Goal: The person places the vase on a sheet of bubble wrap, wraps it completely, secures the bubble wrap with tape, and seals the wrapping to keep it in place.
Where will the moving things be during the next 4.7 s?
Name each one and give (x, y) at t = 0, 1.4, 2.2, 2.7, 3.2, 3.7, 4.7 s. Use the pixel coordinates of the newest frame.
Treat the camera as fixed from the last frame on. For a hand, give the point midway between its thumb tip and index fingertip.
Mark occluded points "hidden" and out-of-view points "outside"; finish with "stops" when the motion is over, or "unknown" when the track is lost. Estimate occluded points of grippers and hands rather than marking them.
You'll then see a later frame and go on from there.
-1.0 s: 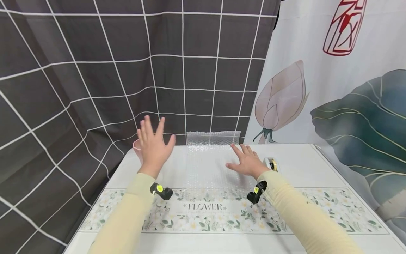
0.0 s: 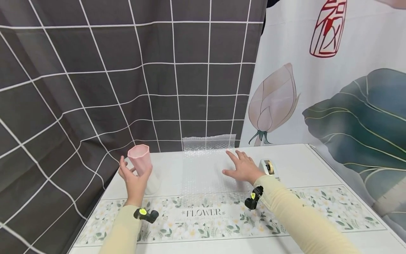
pink and white vase: (144, 168) (152, 164) (187, 157) (205, 164) (210, 169) (211, 170) (213, 174)
left hand: (137, 162) (156, 170) (181, 165) (195, 168) (204, 171) (206, 170) (209, 175)
right hand: (228, 161) (229, 163) (228, 160) (223, 158) (220, 166) (222, 168) (225, 173)

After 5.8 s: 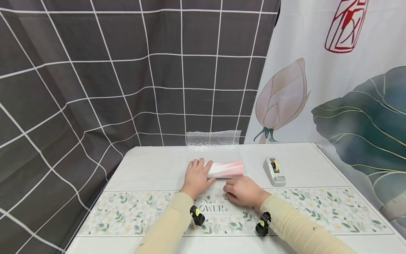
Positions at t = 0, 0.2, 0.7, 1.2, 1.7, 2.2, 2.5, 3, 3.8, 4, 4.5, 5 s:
pink and white vase: (221, 170) (221, 170) (219, 171) (219, 172) (218, 172) (218, 172) (219, 172) (220, 176) (220, 183) (220, 183) (217, 183) (217, 184)
left hand: (216, 170) (217, 169) (218, 168) (219, 173) (215, 174) (216, 173) (217, 173) (217, 176) (216, 185) (216, 186) (216, 185) (217, 181)
right hand: (230, 195) (230, 189) (228, 178) (228, 172) (226, 166) (227, 166) (227, 166) (226, 168) (225, 171) (224, 168) (223, 185) (225, 185)

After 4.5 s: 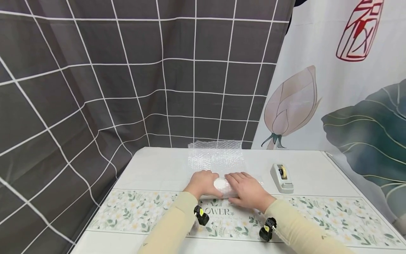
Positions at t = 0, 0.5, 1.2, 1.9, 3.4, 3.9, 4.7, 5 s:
pink and white vase: (224, 186) (223, 186) (226, 191) (225, 191) (225, 195) stops
clear bubble wrap sheet: (218, 171) (219, 172) (223, 176) (222, 179) (223, 184) stops
left hand: (222, 188) (224, 184) (222, 192) (221, 195) stops
right hand: (230, 188) (232, 188) (234, 195) (236, 193) (235, 199) (236, 200) (237, 198) (238, 195)

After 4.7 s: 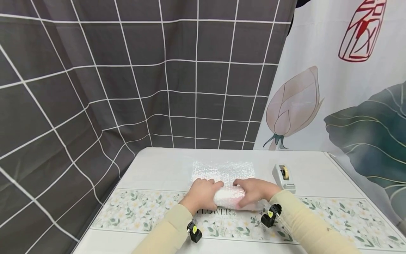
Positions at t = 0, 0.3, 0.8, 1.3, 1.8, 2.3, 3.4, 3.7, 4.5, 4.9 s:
right hand: (238, 198) (240, 196) (233, 196) (235, 195) (233, 198) (234, 191) (234, 198) stops

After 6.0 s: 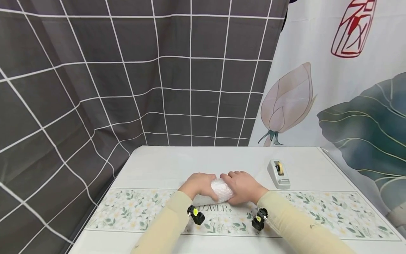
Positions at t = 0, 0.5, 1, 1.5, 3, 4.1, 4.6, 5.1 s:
pink and white vase: (221, 189) (219, 189) (220, 187) (219, 187) (225, 179) stops
clear bubble wrap sheet: (221, 189) (219, 189) (219, 187) (219, 187) (225, 179) stops
left hand: (220, 192) (217, 189) (217, 190) (217, 187) (217, 179) stops
right hand: (228, 190) (228, 194) (227, 189) (229, 188) (286, 177) (290, 179) (294, 189) (293, 194)

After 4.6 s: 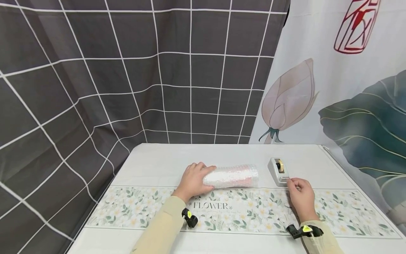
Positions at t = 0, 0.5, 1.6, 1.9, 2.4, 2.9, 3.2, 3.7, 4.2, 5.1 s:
strip of clear tape: (287, 179) (287, 182) (285, 183) (288, 182) (286, 182) (287, 182) (276, 183) (233, 189) (226, 183) (227, 183)
left hand: (218, 178) (218, 178) (218, 177) (217, 177) (217, 178) (217, 178) (218, 178) (220, 174) (218, 171) (224, 171)
right hand: (295, 187) (294, 192) (292, 192) (294, 188) (293, 190) (294, 192) (281, 191) (236, 194) (229, 188) (229, 189)

